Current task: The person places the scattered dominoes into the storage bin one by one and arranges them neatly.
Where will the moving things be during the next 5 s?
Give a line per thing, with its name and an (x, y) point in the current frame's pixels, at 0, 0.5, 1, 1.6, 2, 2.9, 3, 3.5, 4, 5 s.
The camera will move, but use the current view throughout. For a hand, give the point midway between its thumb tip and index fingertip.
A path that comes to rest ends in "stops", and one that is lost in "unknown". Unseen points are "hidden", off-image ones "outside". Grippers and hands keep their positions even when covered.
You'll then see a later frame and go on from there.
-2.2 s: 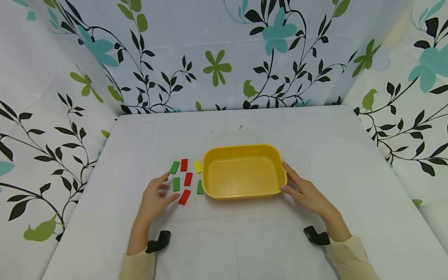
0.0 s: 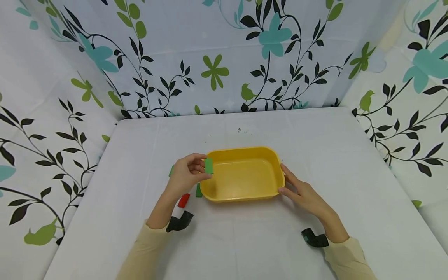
green domino: (209, 166) (252, 163) (265, 164) (268, 171) stops
left hand: (206, 166) (249, 163) (261, 164) (263, 170) (263, 172) (262, 173) (262, 173) (262, 170) (249, 158) (166, 163)

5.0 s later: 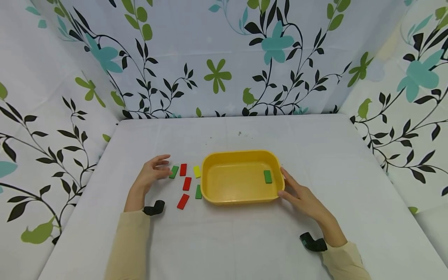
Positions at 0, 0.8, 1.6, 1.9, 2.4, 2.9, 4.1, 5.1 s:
green domino: (174, 172) (174, 172) (174, 172) (173, 170) (176, 161) (217, 157) (262, 163) (261, 172)
left hand: (168, 163) (170, 171) (172, 172) (170, 171) (175, 161) (216, 157) (260, 165) (258, 173)

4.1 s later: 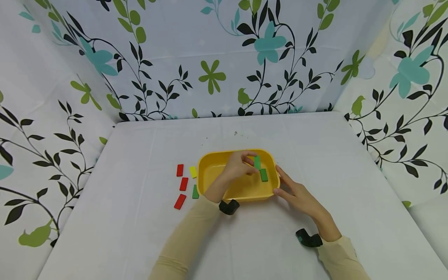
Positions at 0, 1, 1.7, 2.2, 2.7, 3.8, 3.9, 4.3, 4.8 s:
green domino: (257, 162) (256, 171) (257, 173) stops
left hand: (254, 164) (253, 172) (254, 173) (254, 174) (254, 174) (243, 149) (233, 144) (202, 142) (180, 149)

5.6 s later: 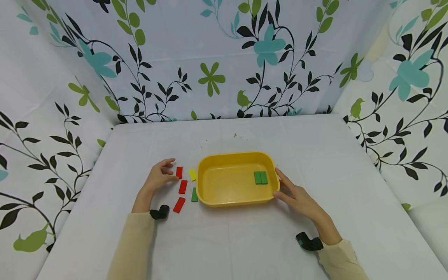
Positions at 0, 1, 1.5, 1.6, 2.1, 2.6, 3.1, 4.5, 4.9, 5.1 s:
red domino: (179, 173) (179, 172) (179, 171) (179, 170) (176, 166) (183, 155) (212, 156) (253, 167) (252, 172) (251, 172)
left hand: (173, 168) (176, 172) (176, 171) (176, 170) (174, 167) (180, 155) (209, 155) (250, 167) (248, 172) (247, 173)

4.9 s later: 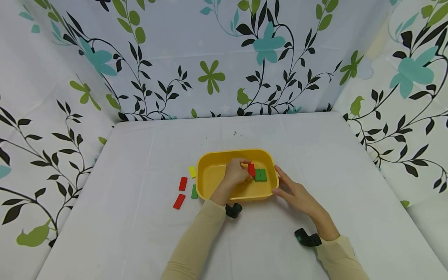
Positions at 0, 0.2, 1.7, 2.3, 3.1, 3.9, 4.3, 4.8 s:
left hand: (248, 170) (247, 171) (247, 175) (247, 173) (239, 156) (172, 183) (175, 199) (179, 203)

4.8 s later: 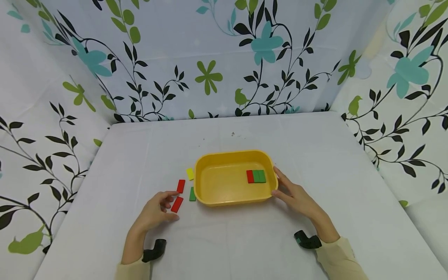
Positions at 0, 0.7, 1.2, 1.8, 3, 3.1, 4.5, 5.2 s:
red domino: (177, 205) (177, 205) (176, 204) (174, 202) (206, 168) (215, 167) (243, 169) (243, 175)
left hand: (177, 205) (176, 205) (175, 204) (173, 202) (205, 169) (214, 167) (238, 169) (238, 175)

